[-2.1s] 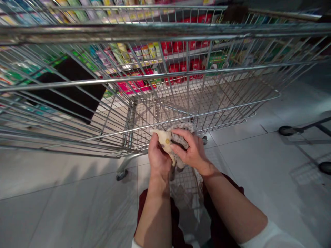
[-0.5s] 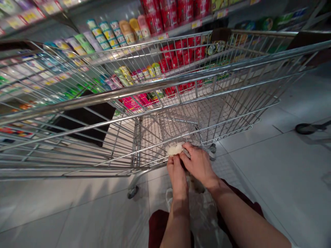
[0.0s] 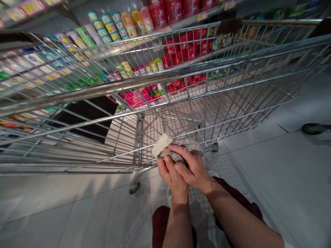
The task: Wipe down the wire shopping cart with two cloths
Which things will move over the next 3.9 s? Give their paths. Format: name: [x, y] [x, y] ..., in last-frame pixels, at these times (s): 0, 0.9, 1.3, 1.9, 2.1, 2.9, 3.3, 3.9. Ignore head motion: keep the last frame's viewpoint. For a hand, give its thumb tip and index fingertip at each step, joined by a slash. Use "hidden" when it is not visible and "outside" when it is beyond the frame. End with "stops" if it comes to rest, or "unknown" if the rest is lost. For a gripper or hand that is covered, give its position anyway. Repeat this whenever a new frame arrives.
cream spotted cloth: [162, 145] [166, 153] [162, 156] [162, 149] [166, 147] [184, 147] [179, 152] [178, 149]
grey dotted cloth: [185, 149] [195, 148] [190, 149] [186, 148] [189, 146] [205, 145] [196, 150] [201, 147]
left hand: [167, 156]/[170, 156] [157, 159]/[156, 156] [147, 157]/[153, 153] [159, 152]/[164, 151] [164, 151]/[167, 149] [185, 148]/[190, 150] [176, 159]/[178, 155] [178, 152]/[182, 151]
right hand: [174, 164]/[168, 148] [179, 153]/[176, 148] [178, 152]/[176, 148] [172, 157]/[168, 154] [177, 152]/[173, 152] [195, 142]/[191, 144] [199, 149]/[192, 147] [187, 146]/[183, 148]

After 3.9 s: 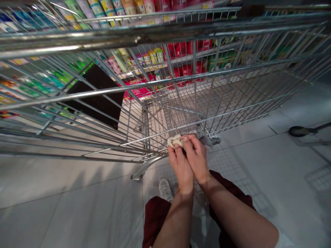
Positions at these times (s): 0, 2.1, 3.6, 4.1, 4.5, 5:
cream spotted cloth: [175, 141] [157, 145] [158, 148] [151, 148] [151, 150] [152, 153]
grey dotted cloth: [200, 140] [179, 140] [179, 145] [170, 143] [161, 146] [172, 146]
left hand: [175, 144]/[179, 144] [160, 151]/[160, 144] [164, 149]/[165, 150] [159, 153]/[157, 152] unknown
right hand: [186, 139]/[181, 140] [169, 160]/[160, 142] [164, 153]/[158, 147] [164, 158]/[155, 152] [150, 166]/[138, 148] [160, 152]/[154, 149]

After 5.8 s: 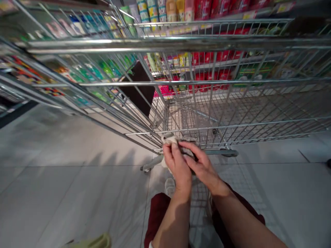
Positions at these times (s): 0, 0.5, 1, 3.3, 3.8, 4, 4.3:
cream spotted cloth: [169, 142] [171, 149] [135, 150] hidden [141, 148] [148, 147] [153, 147]
grey dotted cloth: [188, 145] [192, 148] [176, 162] [164, 157] [167, 158] stops
left hand: [173, 145]/[175, 146] [178, 146]/[179, 145] [134, 146]/[137, 143] unknown
right hand: [183, 154]/[179, 143] [189, 146]/[187, 142] [180, 150]/[179, 144] [165, 152]/[161, 150] [169, 151]/[166, 148] stops

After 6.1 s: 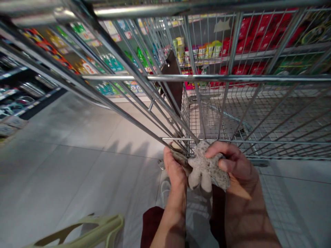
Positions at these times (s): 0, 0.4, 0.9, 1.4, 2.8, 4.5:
cream spotted cloth: hidden [178, 159] [156, 141] [175, 150] [142, 140] [189, 137]
grey dotted cloth: [207, 168] [207, 168] [209, 169] [205, 169] [208, 169] [224, 169]
right hand: [220, 165]/[206, 155] [220, 165]/[205, 156] [221, 164]/[209, 155] [216, 162]/[202, 155] [214, 162]/[201, 155] [214, 161]/[199, 155]

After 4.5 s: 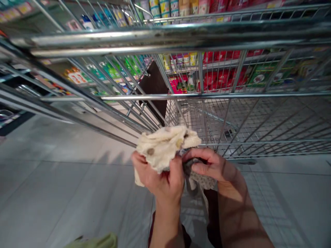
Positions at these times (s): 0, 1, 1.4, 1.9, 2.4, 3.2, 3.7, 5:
cream spotted cloth: [164, 146] [165, 154] [165, 156] [170, 155] [165, 152] [173, 158] [173, 151] [136, 160]
grey dotted cloth: [201, 174] [197, 176] [197, 176] [194, 169] [189, 164] [193, 171] [186, 169] [191, 163]
right hand: [191, 168]/[179, 162] [194, 163]/[186, 161] [187, 165]/[182, 164] [188, 160]/[180, 159] [191, 168]/[180, 155] [186, 167]/[180, 160] [188, 174]/[177, 158] [186, 172]/[183, 163]

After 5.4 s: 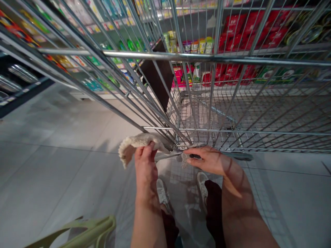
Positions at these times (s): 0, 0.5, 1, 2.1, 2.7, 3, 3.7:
cream spotted cloth: [140, 145] [164, 150] [151, 144] [158, 146] [151, 145] stops
grey dotted cloth: [190, 155] [189, 156] [191, 154] [190, 154] [190, 153] [182, 148] [183, 148]
left hand: [155, 143]/[152, 142] [178, 150]/[177, 146] [164, 144]/[160, 139] [169, 143]/[163, 138] [161, 140]/[152, 135] stops
right hand: [188, 161]/[184, 152] [187, 161]/[183, 152] [187, 160]/[183, 152] [187, 160]/[184, 152] [187, 160]/[182, 152] [191, 164]/[178, 142] [190, 153]/[179, 140]

